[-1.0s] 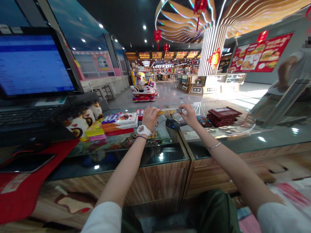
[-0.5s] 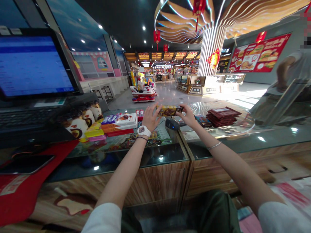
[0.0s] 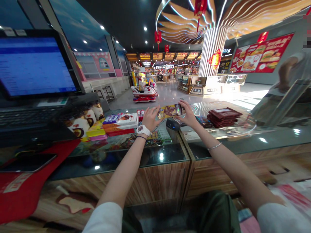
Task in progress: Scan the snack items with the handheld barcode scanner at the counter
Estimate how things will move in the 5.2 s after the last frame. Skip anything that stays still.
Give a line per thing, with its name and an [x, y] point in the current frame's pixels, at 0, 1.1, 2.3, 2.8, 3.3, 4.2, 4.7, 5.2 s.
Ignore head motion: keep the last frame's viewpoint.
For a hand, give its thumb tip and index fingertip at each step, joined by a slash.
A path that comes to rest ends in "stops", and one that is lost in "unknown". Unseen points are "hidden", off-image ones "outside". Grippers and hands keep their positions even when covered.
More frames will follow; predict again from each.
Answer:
yellow-brown snack bar: [170, 111] [169, 114] [161, 112] [158, 110] [157, 110] [158, 111] [160, 112] [163, 112]
black handheld barcode scanner: [173, 124] [173, 124] [174, 122] [174, 112] [172, 117] [173, 120] [177, 124] [176, 125]
left hand: [163, 118]/[161, 106] [160, 116]/[162, 113] [155, 116]/[156, 114] [152, 114]/[153, 112] [150, 115]/[151, 113] [151, 115]/[153, 113] [153, 115]/[154, 113] [155, 115]/[158, 114]
right hand: [175, 117]/[177, 103] [176, 115]/[175, 111] [180, 125]/[175, 119] [176, 119]/[176, 112] [175, 123]/[174, 116] [178, 125]/[173, 118] [182, 128]/[178, 122] [173, 117]/[172, 108]

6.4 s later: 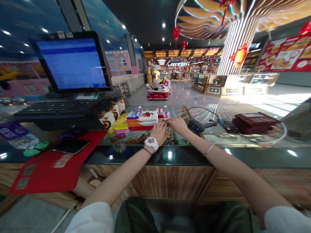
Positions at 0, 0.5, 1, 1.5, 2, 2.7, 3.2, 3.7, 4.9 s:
left hand: [166, 132]/[168, 124] [168, 131]/[166, 123] [168, 130]/[165, 122] [167, 130]/[167, 122] [181, 131]/[181, 121] [222, 137]/[225, 126] [226, 133]/[228, 124] [228, 140]/[233, 133] [224, 135]/[227, 125]
right hand: [168, 125]/[167, 124] [176, 125]/[171, 122] [175, 127]/[170, 121] [175, 124]/[170, 116] [190, 125]/[185, 114] [228, 135]/[228, 123] [227, 133]/[228, 124] [237, 140]/[232, 132] [237, 134]/[234, 126]

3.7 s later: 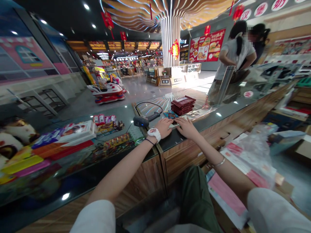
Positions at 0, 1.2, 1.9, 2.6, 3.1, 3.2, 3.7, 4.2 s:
blue snack bar: [171, 116] [168, 120] [140, 110] [130, 114] [133, 115] [133, 115] [130, 113] [132, 115]
left hand: [171, 128]/[173, 121] [166, 127]/[166, 117] [135, 120]/[137, 108] [125, 123]/[120, 110] [122, 124]/[121, 113] [121, 124]/[121, 114] [117, 119]/[118, 114] [123, 120]/[126, 115]
right hand: [177, 126]/[173, 120] [174, 122]/[170, 116] [146, 116]/[142, 110] [138, 118]/[134, 115] [138, 115]/[136, 105] [139, 115]/[137, 107] [141, 110]/[140, 109] [138, 117]/[133, 111]

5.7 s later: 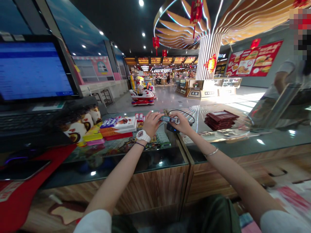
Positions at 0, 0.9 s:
blue snack bar: [168, 119] [164, 112]
left hand: [160, 120]/[164, 116] [168, 118]/[165, 117]

